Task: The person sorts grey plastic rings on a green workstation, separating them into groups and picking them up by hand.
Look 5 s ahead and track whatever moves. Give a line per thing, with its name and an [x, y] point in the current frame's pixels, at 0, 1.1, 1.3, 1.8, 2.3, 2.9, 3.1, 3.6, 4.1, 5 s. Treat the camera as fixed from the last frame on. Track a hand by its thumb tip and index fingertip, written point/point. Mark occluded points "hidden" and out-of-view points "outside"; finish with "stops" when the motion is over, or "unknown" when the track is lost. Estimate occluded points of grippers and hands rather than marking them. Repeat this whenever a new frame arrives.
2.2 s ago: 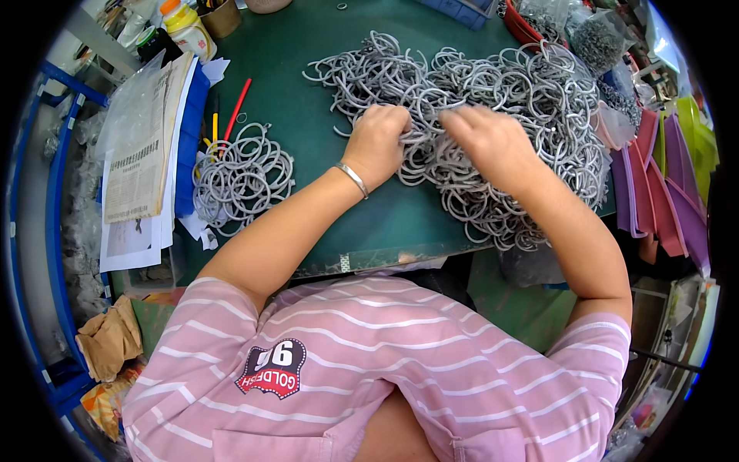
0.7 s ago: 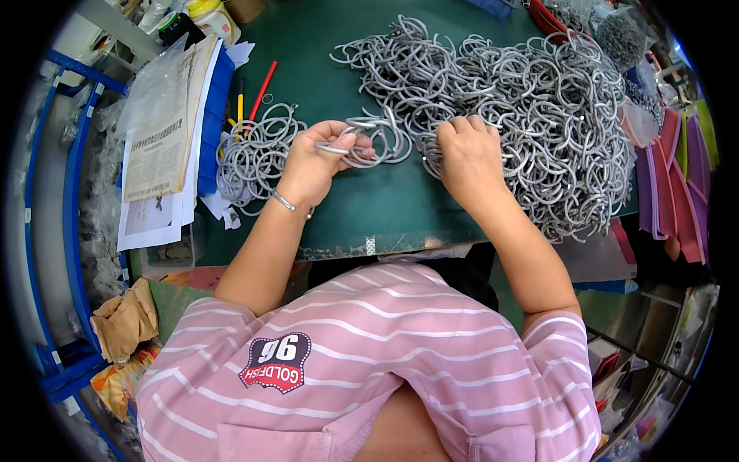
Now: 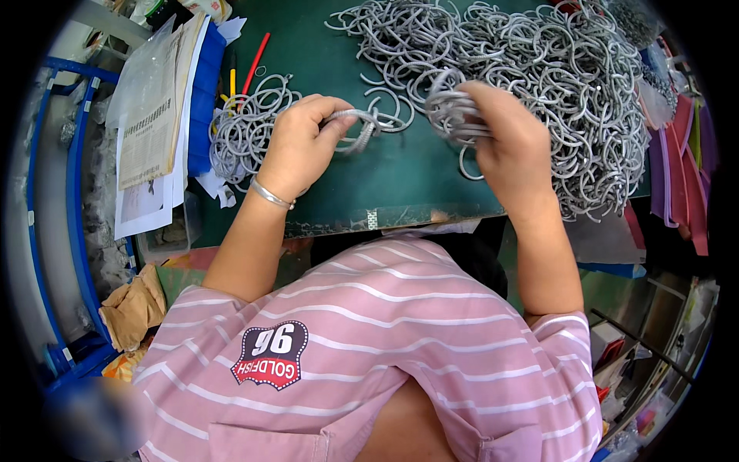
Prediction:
bunch of grey plastic rings: [453, 112] [416, 153] [440, 150] [420, 155] [427, 177] [395, 171] [398, 172] [421, 205] [432, 234] hidden
small bunch of grey plastic rings: [360, 127] [374, 133] [371, 131] [374, 133] [382, 146] [384, 147] [383, 149] [379, 152] [379, 152] [371, 151]
left hand: [345, 121]/[346, 116] [372, 130]/[372, 104] [361, 130]/[360, 119] [361, 145]/[365, 102] [373, 158]/[366, 116] [393, 124]/[391, 119] [376, 134]/[366, 112] [414, 253]/[429, 249] [424, 257]/[441, 254] [415, 257]/[423, 241]
right hand: [486, 120]/[466, 89] [430, 137]/[426, 128] [460, 137]/[450, 120] [437, 135]/[423, 124] [440, 156]/[429, 136] [396, 168]/[396, 105] [402, 171]/[389, 125] [430, 196]/[420, 165] [434, 261]/[414, 253] [377, 197]/[381, 168]

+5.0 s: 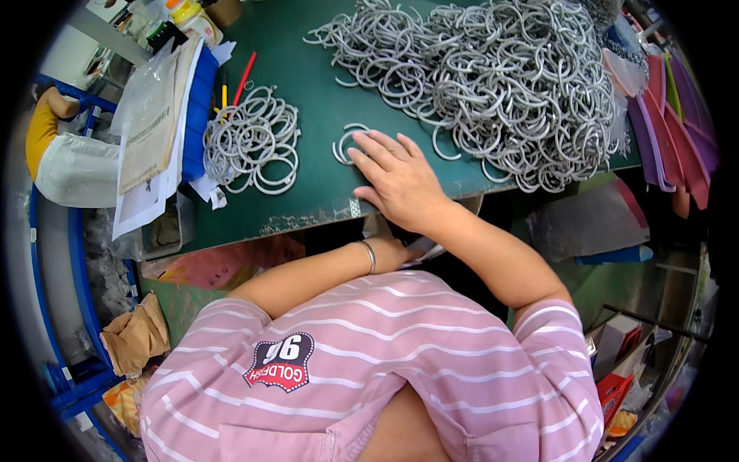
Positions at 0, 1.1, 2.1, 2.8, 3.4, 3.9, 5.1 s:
few open grey plastic rings: hidden hidden hidden [377, 92] [380, 88] [372, 127] [362, 131]
bunch of grey plastic rings: hidden hidden hidden hidden [460, 52] [413, 137] [447, 145]
left hand: [410, 259]/[417, 244] [376, 77]/[379, 56] [362, 41]/[352, 45] [367, 93]/[359, 79] [369, 77]/[360, 75] [366, 143]/[376, 110] [362, 141]/[354, 127]
right hand: [360, 187]/[361, 158] [413, 84]/[409, 77] [403, 127]/[404, 121] [422, 81]/[413, 78] [448, 39]/[446, 41] [425, 130]/[429, 124] [463, 155]/[452, 129]

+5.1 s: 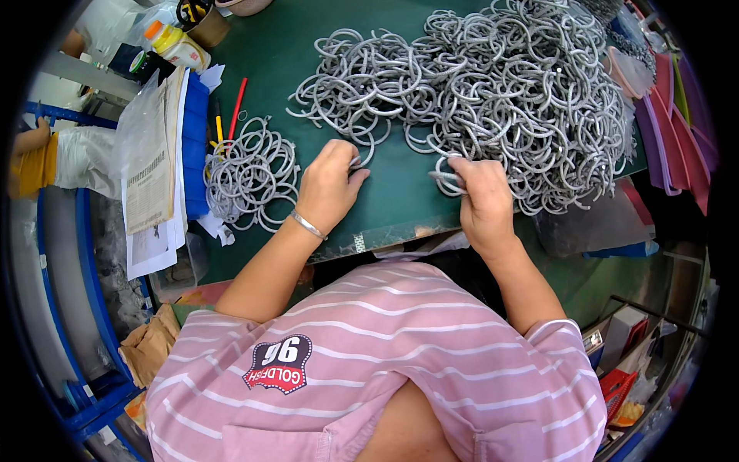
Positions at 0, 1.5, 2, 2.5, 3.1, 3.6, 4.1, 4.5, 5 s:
few open grey plastic rings: [361, 156] [392, 143] [400, 152] [373, 189] [380, 202] [363, 203] hidden hidden hidden
bunch of grey plastic rings: [448, 177] [415, 200] [432, 191] [454, 181] [428, 207] [428, 204] [370, 223] [387, 190] [408, 201]
bunch of grey plastic rings: hidden hidden hidden hidden hidden hidden [326, 72] [317, 106] [317, 32]
left hand: [362, 170]/[353, 158] [388, 179]/[382, 146] [390, 184]/[393, 155] [371, 221]/[369, 204] [368, 200]/[367, 191] [357, 155]/[361, 144] [316, 72]/[315, 63] [308, 92]/[306, 83] [296, 31]/[304, 23]
right hand: [465, 185]/[453, 161] [415, 195]/[421, 185] [445, 192]/[440, 189] [467, 172]/[458, 164] [447, 195]/[444, 184] [446, 195]/[446, 187] [378, 215]/[369, 206] [396, 198]/[391, 184] [413, 206]/[398, 186]

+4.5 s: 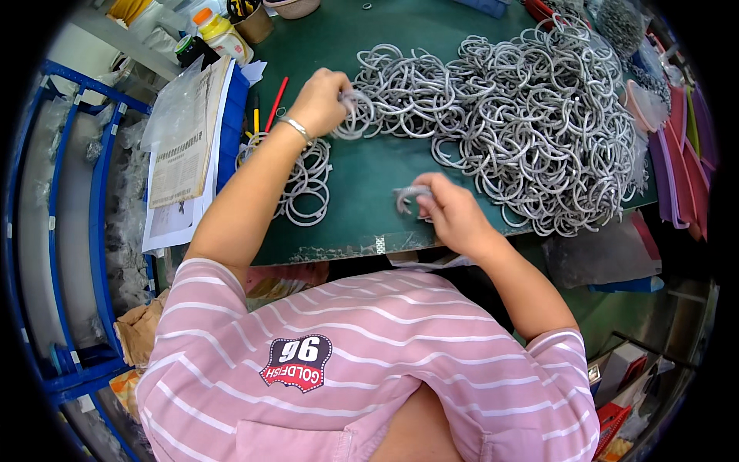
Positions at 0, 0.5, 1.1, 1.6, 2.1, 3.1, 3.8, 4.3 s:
bunch of grey plastic rings: [412, 199] [430, 211] [429, 207] [422, 159] [414, 113] [425, 98] [519, 51] [413, 194]
bunch of grey plastic rings: [353, 113] [363, 43] [399, 21] [359, 51] [326, 105] [383, 136] [390, 124] [372, 126]
left hand: [347, 99]/[345, 90] [345, 40]/[352, 34] [386, 10]/[382, 7] [361, 43]/[362, 34] [335, 92]/[327, 85] [375, 123]/[362, 89] [378, 130]/[382, 110] [371, 116]/[377, 103]
right hand: [420, 207]/[416, 193] [434, 217]/[422, 196] [441, 208]/[425, 191] [408, 108]/[408, 102] [431, 95]/[418, 84] [441, 81]/[429, 74] [508, 63]/[499, 44] [431, 195]/[430, 180]

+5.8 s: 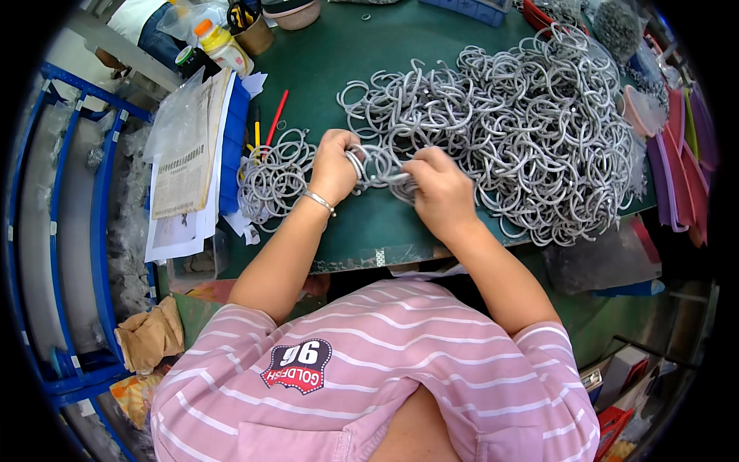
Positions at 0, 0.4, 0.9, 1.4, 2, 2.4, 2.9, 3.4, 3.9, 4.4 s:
bunch of grey plastic rings: [404, 181] [473, 174] [460, 161] [442, 153] [491, 284] hidden hidden hidden hidden hidden
bunch of grey plastic rings: [364, 165] [392, 184] [390, 179] [383, 182] [442, 287] hidden hidden hidden hidden hidden
bunch of grey plastic rings: hidden hidden hidden hidden hidden hidden hidden [424, 123] [389, 17] [400, 181]
small bunch of grey plastic rings: hidden hidden hidden hidden hidden hidden hidden [468, 110] [428, 39] [472, 117]
left hand: [363, 155]/[357, 148] [391, 171]/[374, 154] [388, 174]/[387, 155] [370, 165]/[377, 157] [441, 281]/[450, 277] [446, 292]/[446, 281] [398, 131]/[389, 85] [405, 122]/[410, 116] [368, 15]/[369, 10] [382, 145]/[392, 145]
right hand: [425, 177]/[414, 162] [467, 148]/[470, 147] [442, 150]/[459, 147] [432, 135]/[444, 132] [479, 279]/[468, 276] [471, 257]/[469, 253] [423, 138]/[420, 129] [463, 112]/[476, 110] [435, 34]/[425, 31] [470, 124]/[472, 121]

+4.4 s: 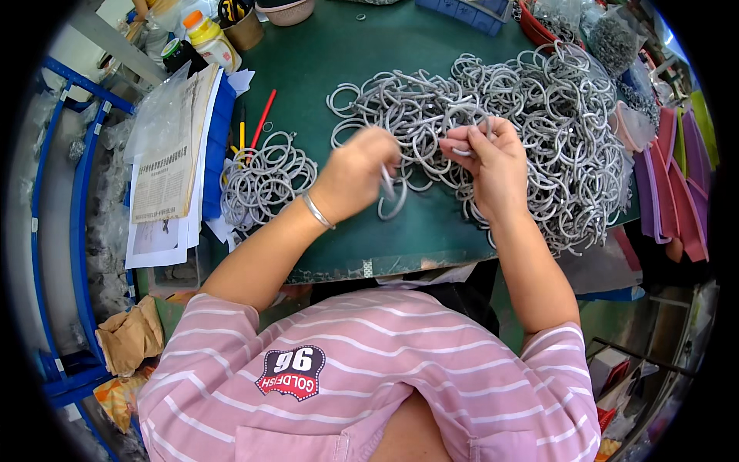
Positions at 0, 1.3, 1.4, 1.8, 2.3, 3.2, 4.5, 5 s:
bunch of grey plastic rings: [390, 192] [388, 201] [381, 187] [341, 160] [373, 175] [357, 220] [379, 133] [376, 156]
small bunch of grey plastic rings: [466, 129] hidden hidden [401, 161] [425, 169] [410, 239] [487, 114] [461, 132]
left hand: [373, 154]/[383, 155] [378, 185]/[386, 178] [374, 179]/[377, 170] [371, 149]/[347, 148] [376, 155]/[370, 152] [347, 202]/[357, 198] [369, 124]/[379, 120] [368, 142]/[379, 139]
right hand: [465, 136]/[467, 133] [428, 201]/[427, 198] [422, 200]/[418, 194] [420, 184]/[415, 178] [438, 179]/[430, 174] [414, 224]/[408, 213] [482, 121]/[481, 115] [482, 116]/[472, 111]

